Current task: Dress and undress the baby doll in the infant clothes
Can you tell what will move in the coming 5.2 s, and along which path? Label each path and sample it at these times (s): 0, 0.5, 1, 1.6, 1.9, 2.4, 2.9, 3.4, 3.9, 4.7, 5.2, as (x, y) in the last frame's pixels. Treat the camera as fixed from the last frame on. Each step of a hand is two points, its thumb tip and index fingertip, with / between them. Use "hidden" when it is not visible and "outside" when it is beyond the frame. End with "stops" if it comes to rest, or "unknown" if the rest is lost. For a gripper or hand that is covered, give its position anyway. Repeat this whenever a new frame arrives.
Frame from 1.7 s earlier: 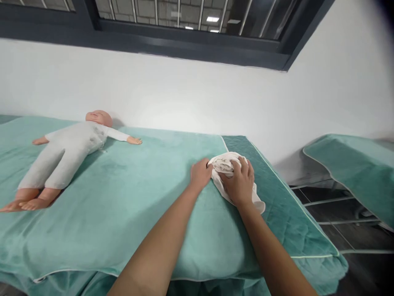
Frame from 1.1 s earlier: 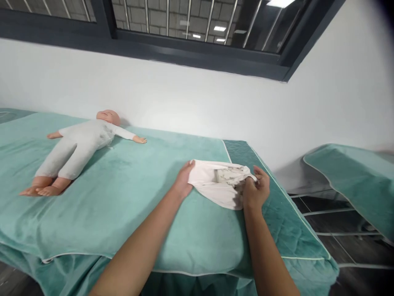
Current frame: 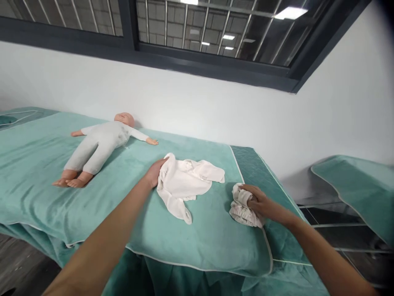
white printed baby shirt: (183, 181) (175, 175) (158, 182) (183, 162) (177, 167) (175, 180) (175, 182) (178, 170) stops
left hand: (171, 157)/(173, 160) (198, 151)/(200, 156) (163, 114)/(169, 115) (140, 131)/(148, 128) (132, 139)/(137, 136) (144, 154)/(145, 148) (167, 162)/(166, 155) (171, 153)/(167, 146) (173, 161)/(169, 154) (170, 165)/(166, 158) (170, 165)/(167, 158)
right hand: (247, 199)/(240, 186) (218, 171)/(209, 150) (184, 143)/(199, 141) (223, 143)/(224, 144) (227, 154)/(227, 153) (208, 159)/(205, 154) (184, 165)/(191, 159) (186, 156)/(191, 151) (185, 160)/(186, 155) (177, 175)/(184, 166) (177, 175)/(184, 166)

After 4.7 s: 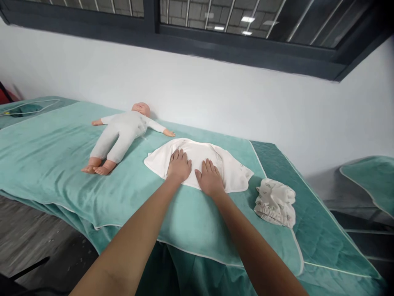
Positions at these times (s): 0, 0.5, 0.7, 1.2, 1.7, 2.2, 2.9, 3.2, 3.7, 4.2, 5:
left hand: (190, 159)/(185, 152) (189, 159)/(186, 152) (189, 159)/(186, 152) (180, 153)/(181, 145) (151, 152)/(151, 153) (144, 141)/(143, 142) (142, 135)/(140, 138) (144, 132)/(142, 135) (143, 143)/(142, 141) (173, 167)/(167, 172) (169, 177)/(173, 174)
right hand: (197, 170)/(204, 160) (197, 170)/(203, 161) (197, 170)/(203, 160) (181, 151)/(186, 146) unknown

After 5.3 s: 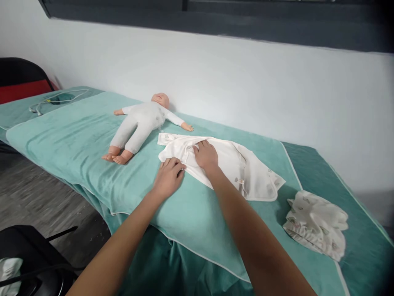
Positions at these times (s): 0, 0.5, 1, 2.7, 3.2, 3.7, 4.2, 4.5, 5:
baby doll: (146, 118) (146, 118) (146, 118) (144, 115) (183, 125) (215, 159) (216, 159) (216, 163) (231, 168)
white printed baby shirt: (220, 164) (215, 164) (210, 167) (210, 167) (210, 167) (210, 167) (210, 167) (183, 169) (195, 167)
left hand: (182, 170)/(186, 168) (183, 172)/(181, 176) (183, 171)/(179, 177) (137, 112)/(141, 120) (176, 118)/(178, 124) (214, 157)/(210, 157) unknown
right hand: (196, 146)/(198, 142) (207, 149)/(214, 145) (222, 152)/(231, 148) unknown

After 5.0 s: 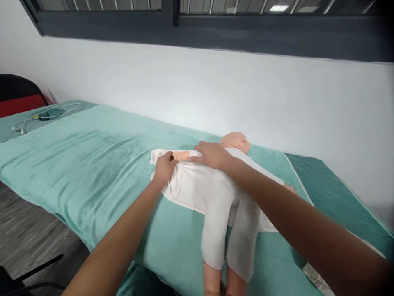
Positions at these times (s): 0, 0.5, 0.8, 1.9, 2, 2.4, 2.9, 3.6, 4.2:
baby doll: (231, 191) (230, 187) (231, 190) (215, 178) (212, 178) (212, 180) (208, 186) (201, 183) (201, 183)
white printed baby shirt: (192, 185) (193, 183) (190, 182) (230, 196) (229, 197) (205, 182) (223, 186) (224, 191) (225, 183)
left hand: (177, 158)/(177, 161) (184, 159)/(184, 162) (177, 158)/(176, 156) (208, 143)/(207, 145) (214, 144)/(211, 146) (235, 155)/(231, 160) (246, 168)/(245, 163) (237, 161)/(241, 158) (232, 162)/(235, 159)
right hand: (189, 158)/(198, 156) (189, 155)/(194, 153) (243, 147)/(237, 152) (237, 173)/(233, 165) (234, 174)/(229, 165) (235, 175)/(229, 167) (269, 164)/(265, 163) (256, 171)/(256, 178) (274, 167)/(265, 170)

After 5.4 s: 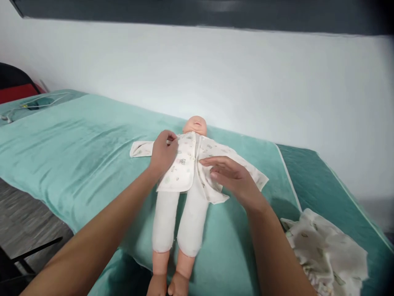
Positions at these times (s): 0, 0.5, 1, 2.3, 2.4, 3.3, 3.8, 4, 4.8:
white printed baby shirt: (196, 163) (189, 162) (191, 162) (185, 162) (183, 162) (185, 167) (185, 167) (185, 167) (186, 164)
left hand: (174, 142)/(176, 140) (161, 187)/(165, 183) (162, 187)/(163, 187) (158, 186)/(158, 184) (159, 186)/(159, 185) (155, 192)/(153, 198) (153, 193)/(152, 199) (153, 193)/(152, 199) (145, 187)/(150, 185)
right hand: (211, 172)/(206, 162) (205, 180)/(206, 161) (209, 199)/(210, 188) (209, 186)/(202, 166) (203, 177)/(199, 157) (217, 203)/(220, 190) (213, 207)/(219, 186) (204, 158)/(210, 154) (186, 140)/(189, 136)

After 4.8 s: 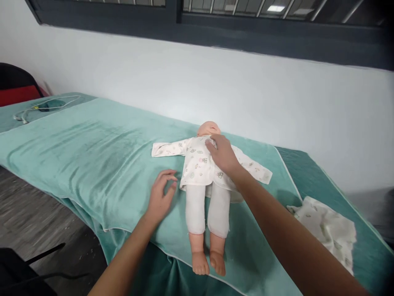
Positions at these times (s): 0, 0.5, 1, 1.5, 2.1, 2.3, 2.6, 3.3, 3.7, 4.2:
baby doll: (208, 174) (208, 174) (208, 174) (208, 174) (208, 174) (209, 174) (211, 166) (212, 162) stops
white printed baby shirt: (207, 162) (209, 161) (209, 161) (208, 161) (211, 164) (209, 161) (213, 154) stops
left hand: (175, 182)/(178, 181) (157, 146)/(155, 143) (150, 146)/(149, 143) (149, 152)/(152, 145) (188, 161)/(187, 161) (196, 156)/(198, 158) (200, 150)/(201, 147) (183, 140)/(192, 142) (179, 140)/(185, 142) (180, 146)/(179, 144)
right hand: (207, 142)/(208, 138) (215, 184)/(217, 164) (224, 189)/(222, 173) (231, 187)/(230, 176) (247, 181)/(241, 182) (231, 163)/(227, 168) (235, 160)/(231, 155) (262, 162)/(251, 158) (275, 166)/(273, 158) (279, 171)/(292, 167)

